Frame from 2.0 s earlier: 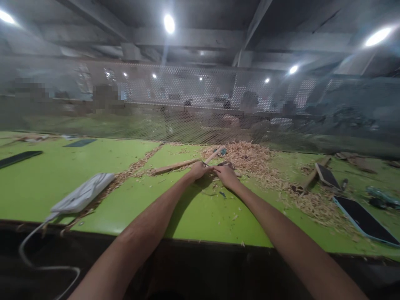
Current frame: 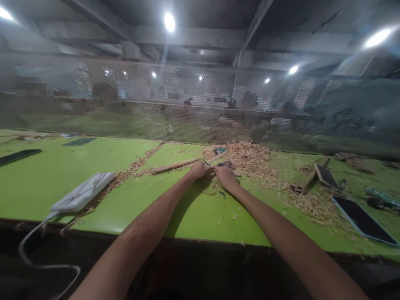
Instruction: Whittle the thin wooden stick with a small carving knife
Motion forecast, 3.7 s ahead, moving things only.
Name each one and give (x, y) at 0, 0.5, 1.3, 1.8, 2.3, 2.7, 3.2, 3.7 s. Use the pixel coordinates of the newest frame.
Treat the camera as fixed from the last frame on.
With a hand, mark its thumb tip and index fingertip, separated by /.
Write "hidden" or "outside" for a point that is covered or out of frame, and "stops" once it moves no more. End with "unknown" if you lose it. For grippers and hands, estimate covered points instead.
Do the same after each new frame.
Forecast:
small carving knife: (211, 166) (211, 165) (212, 163) (211, 165) (211, 164) (211, 163) (223, 159) (227, 159)
left hand: (214, 168)/(204, 172) (215, 167)/(205, 171) (216, 165)/(206, 172) (216, 166)/(206, 171) (220, 165)/(205, 168) (216, 166)/(205, 171) (213, 162)/(205, 171) (208, 160)/(204, 167)

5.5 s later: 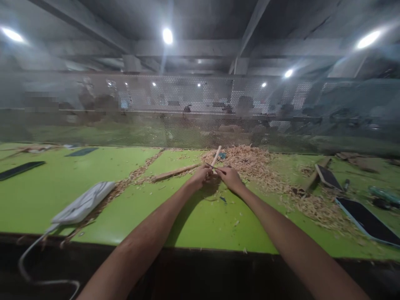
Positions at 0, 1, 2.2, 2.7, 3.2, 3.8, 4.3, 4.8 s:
thin pale wooden stick: (216, 157) (221, 167) (221, 163) (215, 161) (214, 159) (216, 160) (216, 164) (219, 162)
small carving knife: (216, 168) (239, 164) (216, 168) (234, 162) (231, 159) (213, 168) (230, 164) (215, 167)
left hand: (218, 167)/(210, 167) (217, 173)/(213, 172) (220, 173)/(214, 176) (214, 167)/(211, 173) (211, 160)/(208, 171) (212, 161)/(205, 171) (212, 165)/(206, 173) (212, 165)/(205, 174)
right hand: (217, 170)/(213, 170) (231, 162)/(229, 163) (217, 169)/(214, 170) (229, 160)/(227, 167) (230, 160)/(226, 163) (215, 171)/(210, 171) (229, 165)/(223, 164) (217, 170)/(212, 170)

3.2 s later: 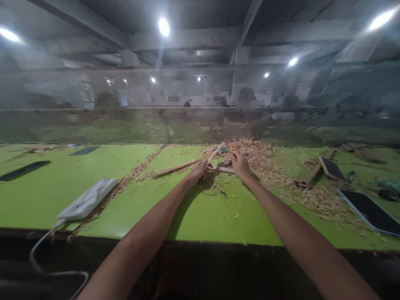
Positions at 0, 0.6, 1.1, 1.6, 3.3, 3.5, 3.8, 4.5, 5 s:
thin pale wooden stick: (214, 154) (216, 155) (217, 159) (220, 157) hidden hidden (223, 161) (219, 157) (216, 154)
small carving knife: (233, 154) (214, 163) (232, 159) (216, 162) (235, 159) (236, 159) (240, 158) (246, 154) (231, 159)
right hand: (231, 155)/(227, 158) (217, 166)/(211, 166) (230, 160)/(225, 159) (218, 165)/(214, 166) (235, 160)/(231, 160) (237, 160)/(232, 161) (239, 159)/(235, 159) (241, 152)/(238, 153) unknown

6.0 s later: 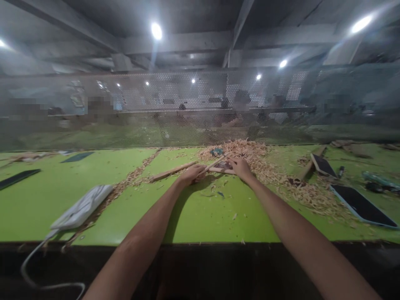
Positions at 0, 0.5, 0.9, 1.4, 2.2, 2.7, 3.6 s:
small carving knife: (231, 162) (209, 166) (210, 164) (211, 165) (219, 162) (235, 158) (220, 159)
right hand: (228, 160)/(225, 158) (212, 167)/(208, 166) (214, 167)/(210, 166) (215, 167)/(211, 165) (223, 162)/(220, 163) (233, 159)/(232, 159) (218, 159)/(214, 158)

